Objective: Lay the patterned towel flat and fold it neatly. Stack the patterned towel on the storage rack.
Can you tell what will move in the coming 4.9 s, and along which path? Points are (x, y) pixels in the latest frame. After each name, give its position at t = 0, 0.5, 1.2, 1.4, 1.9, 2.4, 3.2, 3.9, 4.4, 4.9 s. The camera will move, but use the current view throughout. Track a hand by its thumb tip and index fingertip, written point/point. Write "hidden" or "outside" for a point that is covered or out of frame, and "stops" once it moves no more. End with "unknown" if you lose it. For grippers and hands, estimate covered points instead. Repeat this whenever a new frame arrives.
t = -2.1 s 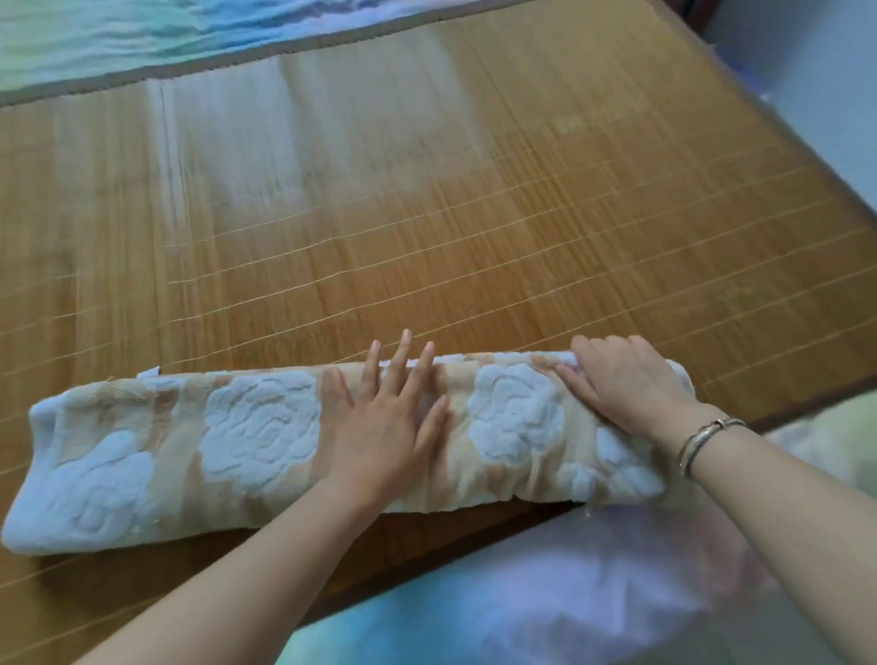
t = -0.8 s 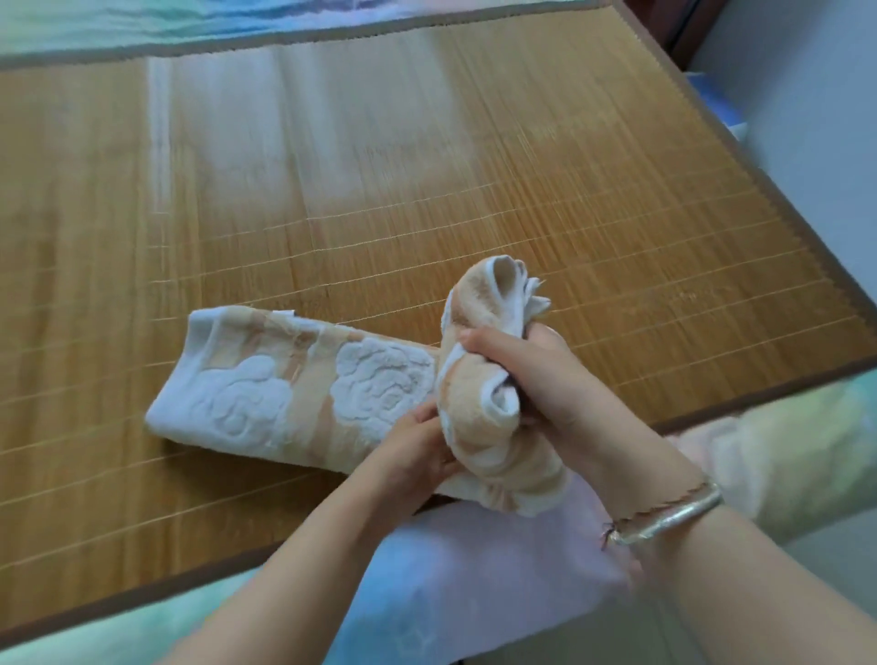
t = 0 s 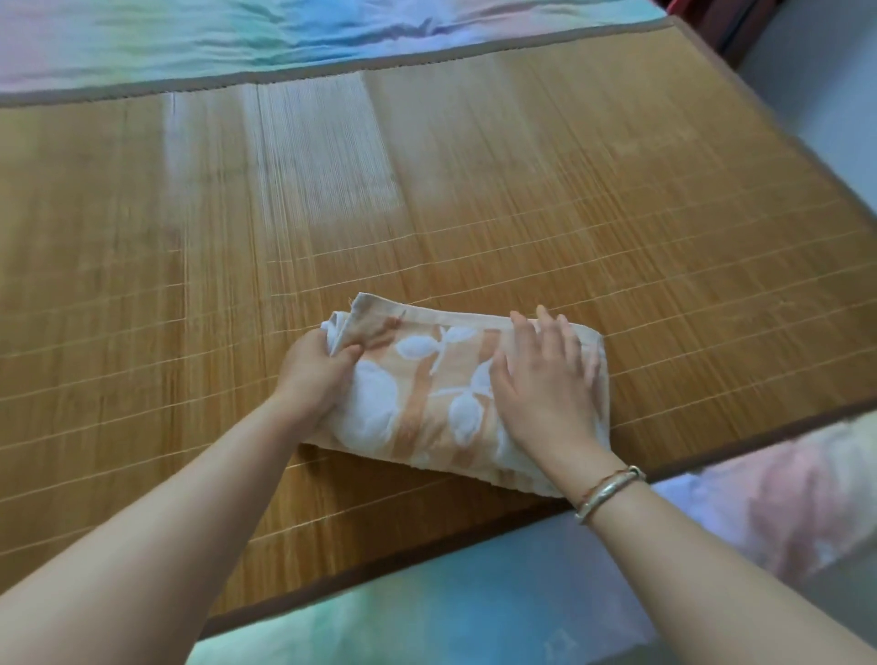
beige and white floral patterned towel: (455, 391) (433, 407) hidden hidden hidden hidden hidden hidden hidden hidden
left hand: (357, 344)/(353, 349) (352, 346)/(305, 366) unknown
right hand: (502, 350)/(515, 312) (468, 396)/(503, 347) unknown

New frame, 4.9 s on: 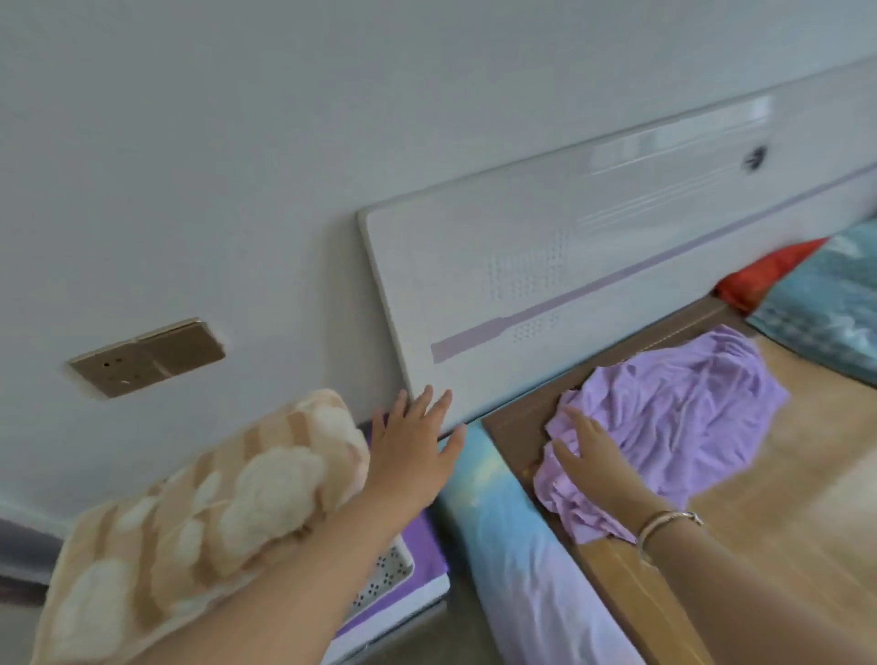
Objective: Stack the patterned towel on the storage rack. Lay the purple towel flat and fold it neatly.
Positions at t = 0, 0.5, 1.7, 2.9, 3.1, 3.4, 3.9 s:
purple towel: (667, 418) (667, 418) (710, 402) outside outside outside outside
left hand: (462, 422)/(450, 384) (635, 484)/(637, 468) (788, 502)/(787, 487) unknown
right hand: (556, 443)/(562, 412) (734, 531)/(717, 523) (795, 429)/(794, 435) unknown

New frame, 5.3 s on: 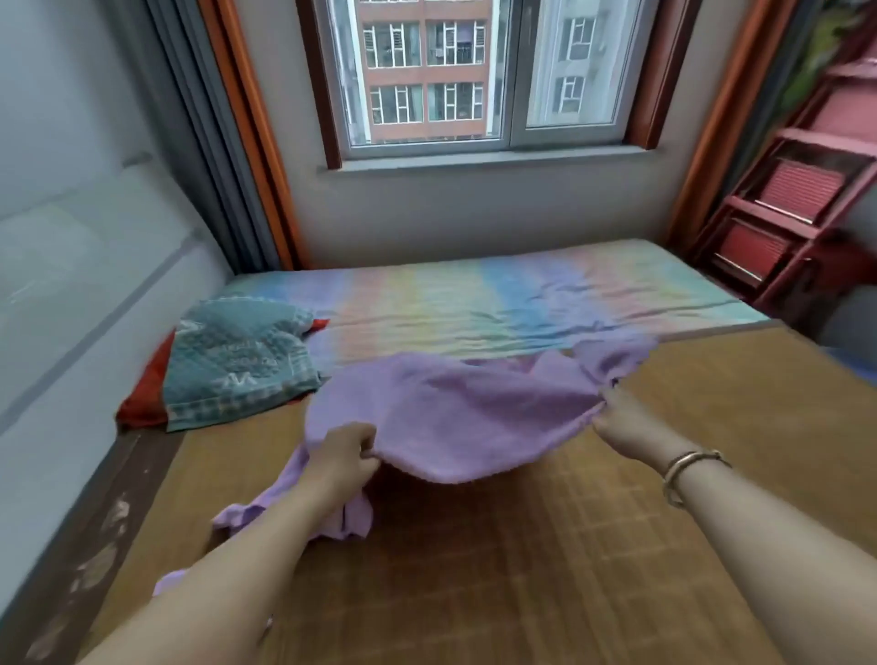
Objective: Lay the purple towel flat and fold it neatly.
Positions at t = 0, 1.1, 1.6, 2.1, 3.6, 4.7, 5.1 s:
purple towel: (432, 418) (474, 536) (492, 550) (533, 513) (597, 493) (597, 493) (565, 581)
left hand: (372, 456)/(363, 453) outside/(517, 619) (550, 609)/(540, 583) (629, 489)/(609, 462) (569, 557)/(552, 519) (396, 612)/(372, 607) (432, 656)/(433, 644)
right hand: (590, 413)/(585, 393) (663, 621)/(663, 584) (704, 623)/(709, 613) (673, 565)/(661, 531) (662, 567)/(643, 541) outside (453, 595)/(456, 576)

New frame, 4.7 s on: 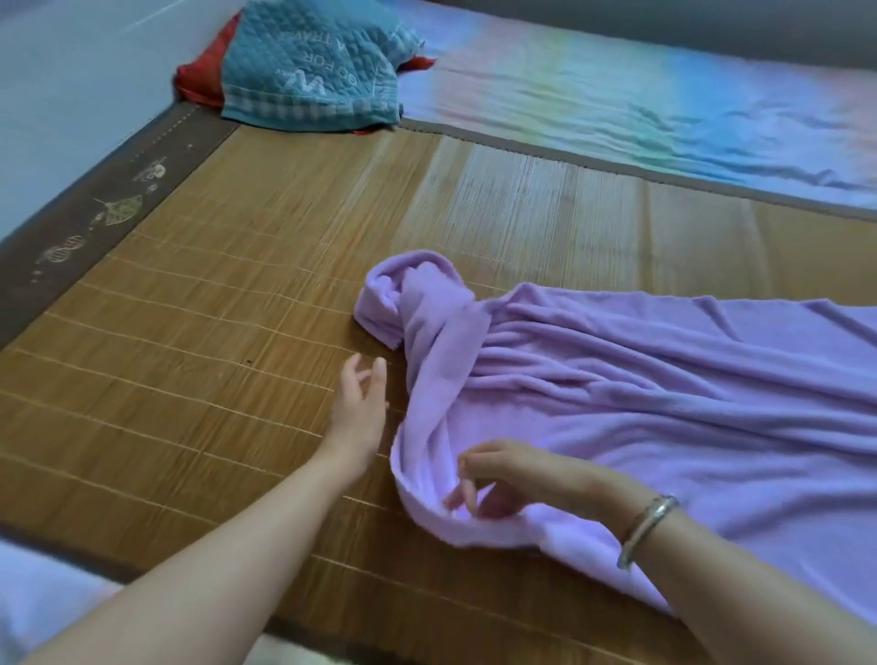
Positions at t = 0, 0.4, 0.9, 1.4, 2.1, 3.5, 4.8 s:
purple towel: (658, 411) (630, 429) (507, 395) (463, 400) (431, 295) (397, 358) (583, 410)
left hand: (386, 360)/(363, 349) (414, 428)/(419, 417) (275, 326)/(285, 334) (321, 325)/(310, 330) (313, 210)/(281, 171) (152, 443)/(130, 423) unknown
right hand: (452, 473)/(468, 497) (465, 379)/(477, 365) (310, 415)/(307, 418) (412, 303)/(413, 285) (387, 199)/(401, 154) (210, 462)/(249, 388) unknown

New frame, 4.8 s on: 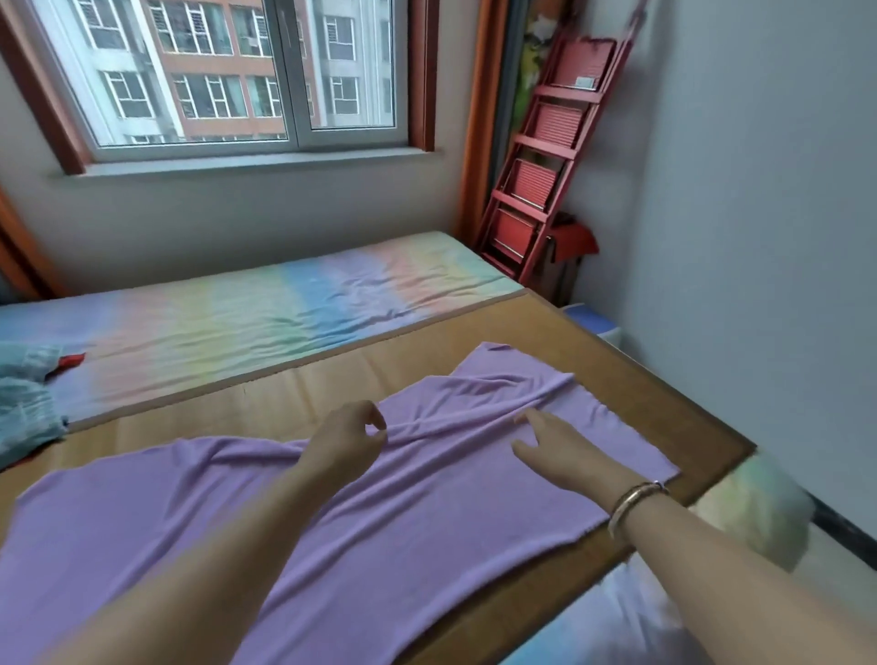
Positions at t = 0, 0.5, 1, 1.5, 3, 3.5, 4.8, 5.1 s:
purple towel: (356, 514) (356, 514) (500, 423) (523, 410) (511, 414) (279, 501) (130, 642) outside
left hand: (379, 427)/(386, 426) (461, 401)/(452, 392) (526, 374)/(512, 367) (546, 365)/(533, 353) (506, 324)/(504, 318) (252, 365)/(258, 356) outside outside
right hand: (513, 440)/(520, 422) (543, 407)/(538, 391) (565, 407)/(561, 388) (585, 412)/(581, 399) (542, 357)/(536, 361) (267, 404)/(266, 408) outside outside

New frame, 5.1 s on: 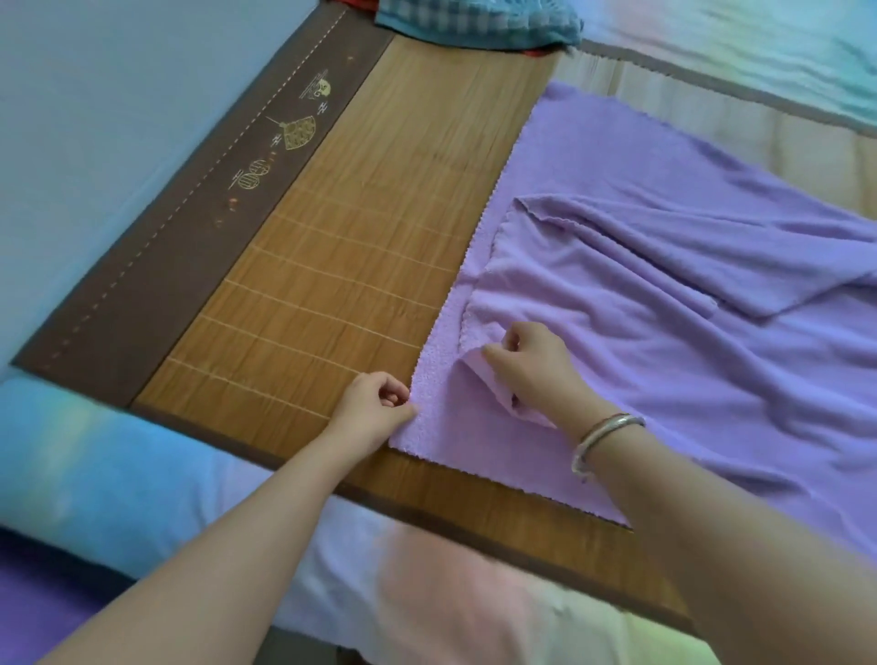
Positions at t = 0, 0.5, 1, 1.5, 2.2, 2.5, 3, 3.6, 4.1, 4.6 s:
purple towel: (665, 336) (621, 332) (644, 337) (678, 353) (687, 358) (661, 351) (713, 375) (722, 371) (676, 365) (643, 337)
left hand: (416, 409)/(408, 401) (410, 393)/(404, 403) (412, 428)/(395, 426) (375, 428)/(378, 401) (608, 462)/(552, 428) (721, 516)/(726, 493) (770, 536)/(737, 469) (798, 602)/(772, 497) (596, 393)/(586, 355) (540, 283)/(535, 261)
right hand: (495, 346)/(510, 356) (443, 420)/(440, 417) (496, 465)/(514, 450) (579, 506)/(572, 462) outside outside outside outside (702, 437)/(700, 422) (658, 293)/(682, 301)

